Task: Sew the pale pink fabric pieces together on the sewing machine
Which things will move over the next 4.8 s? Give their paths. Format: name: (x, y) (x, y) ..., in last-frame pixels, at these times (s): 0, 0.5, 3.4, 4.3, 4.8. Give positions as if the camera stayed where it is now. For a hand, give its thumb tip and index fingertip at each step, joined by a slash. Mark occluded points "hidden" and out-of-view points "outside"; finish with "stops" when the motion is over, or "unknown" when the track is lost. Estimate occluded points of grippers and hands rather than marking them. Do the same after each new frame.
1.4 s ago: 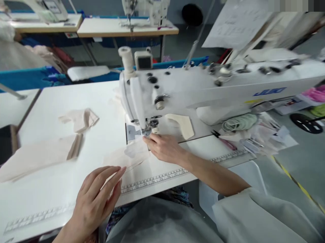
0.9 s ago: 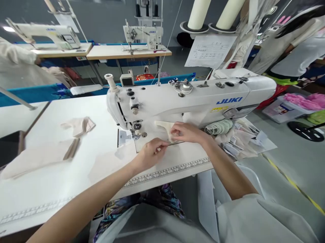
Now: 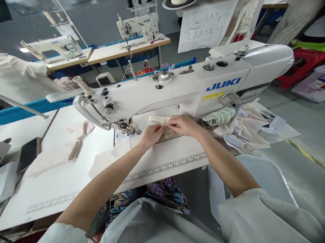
small sheer pale fabric piece: (165, 125) (165, 125) (75, 220) (85, 219) (85, 218)
left hand: (166, 127)/(164, 134) (165, 129)/(164, 133) (46, 221)/(87, 200) (63, 209)/(94, 198) (65, 207)/(94, 198)

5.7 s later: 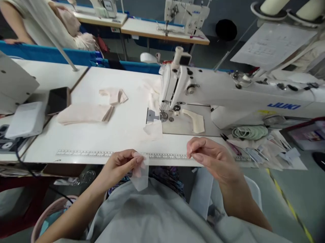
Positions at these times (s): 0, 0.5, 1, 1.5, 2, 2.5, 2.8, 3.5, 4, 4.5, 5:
small sheer pale fabric piece: (141, 173) (148, 171) (146, 165) (149, 138) (156, 126) (157, 126) (157, 126) (157, 126) (157, 127) (156, 127) (158, 125)
left hand: (144, 157)/(143, 167) (148, 160)/(147, 164) (149, 151)/(147, 156) (149, 128)/(146, 133) (156, 119)/(156, 121) (155, 118)/(155, 119) (156, 118)/(155, 120) (157, 118)/(155, 120) (156, 118)/(155, 120) (156, 118)/(155, 119) (158, 132)/(160, 125)
right hand: (197, 153)/(194, 153) (222, 187)/(212, 183) (166, 172)/(157, 174) (153, 148)/(148, 150) (160, 131)/(156, 134) (161, 130)/(158, 135) (160, 130)/(158, 135) (164, 131)/(160, 134) (163, 128)/(161, 123) stops

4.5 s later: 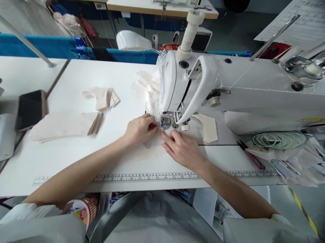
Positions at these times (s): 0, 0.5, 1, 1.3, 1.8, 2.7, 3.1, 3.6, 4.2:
large pale pink fabric panel: (144, 148) (142, 146) (141, 142) (142, 139) (143, 137) stops
small sheer pale fabric piece: (157, 138) (159, 136) (159, 133) stops
left hand: (155, 127)/(154, 127) (159, 148)/(161, 136) (160, 145)/(160, 131) (159, 142)/(161, 129) (159, 141)/(162, 130) (158, 141)/(161, 129) (159, 141)/(160, 127) (158, 140)/(161, 128) (159, 146)/(160, 142)
right hand: (164, 143)/(162, 133) (164, 142)/(162, 133) (163, 138)/(161, 129) (163, 136)/(161, 126) (164, 135)/(163, 126) (164, 135)/(163, 126) (176, 126)/(175, 127) (181, 119)/(182, 128) (171, 140)/(169, 138)

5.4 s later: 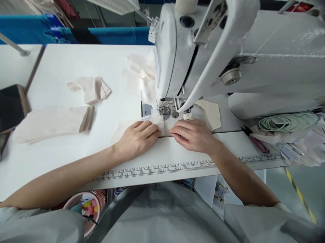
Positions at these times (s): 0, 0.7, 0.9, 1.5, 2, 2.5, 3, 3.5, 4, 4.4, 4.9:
right hand: (173, 132)/(170, 134) (172, 137)/(169, 139) stops

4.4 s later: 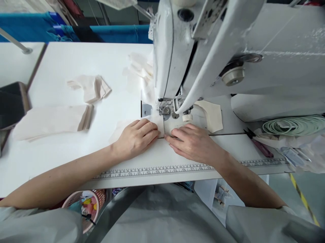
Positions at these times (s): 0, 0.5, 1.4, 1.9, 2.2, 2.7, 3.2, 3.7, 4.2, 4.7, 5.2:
left hand: (158, 136)/(161, 133) (158, 136)/(160, 136) (158, 137)/(158, 136) (158, 138)/(158, 138) (159, 138)/(158, 138) (159, 138)/(158, 139) (159, 139)/(158, 140) (160, 137)/(157, 138) (160, 141)/(161, 140) (160, 143)/(161, 141) (158, 145)/(160, 141)

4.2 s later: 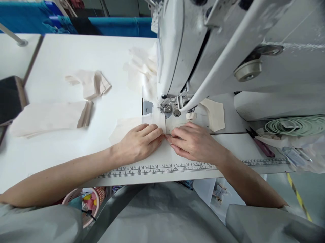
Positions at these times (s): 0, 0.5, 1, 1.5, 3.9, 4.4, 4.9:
large pale pink fabric panel: (140, 126) (139, 127) (137, 127) (137, 121) (156, 94) (149, 93) (144, 105)
small sheer pale fabric piece: (159, 122) (158, 121) (158, 121) (156, 114) hidden hidden (147, 102)
left hand: (161, 139)/(162, 139) (161, 141)/(162, 140) (159, 143)/(161, 139) (160, 136)/(163, 130) (157, 92)/(155, 80) (142, 92)/(141, 82) (142, 122)/(144, 113)
right hand: (172, 142)/(166, 139) (171, 141)/(166, 137) (170, 139)/(166, 137) (172, 132)/(165, 127) unknown

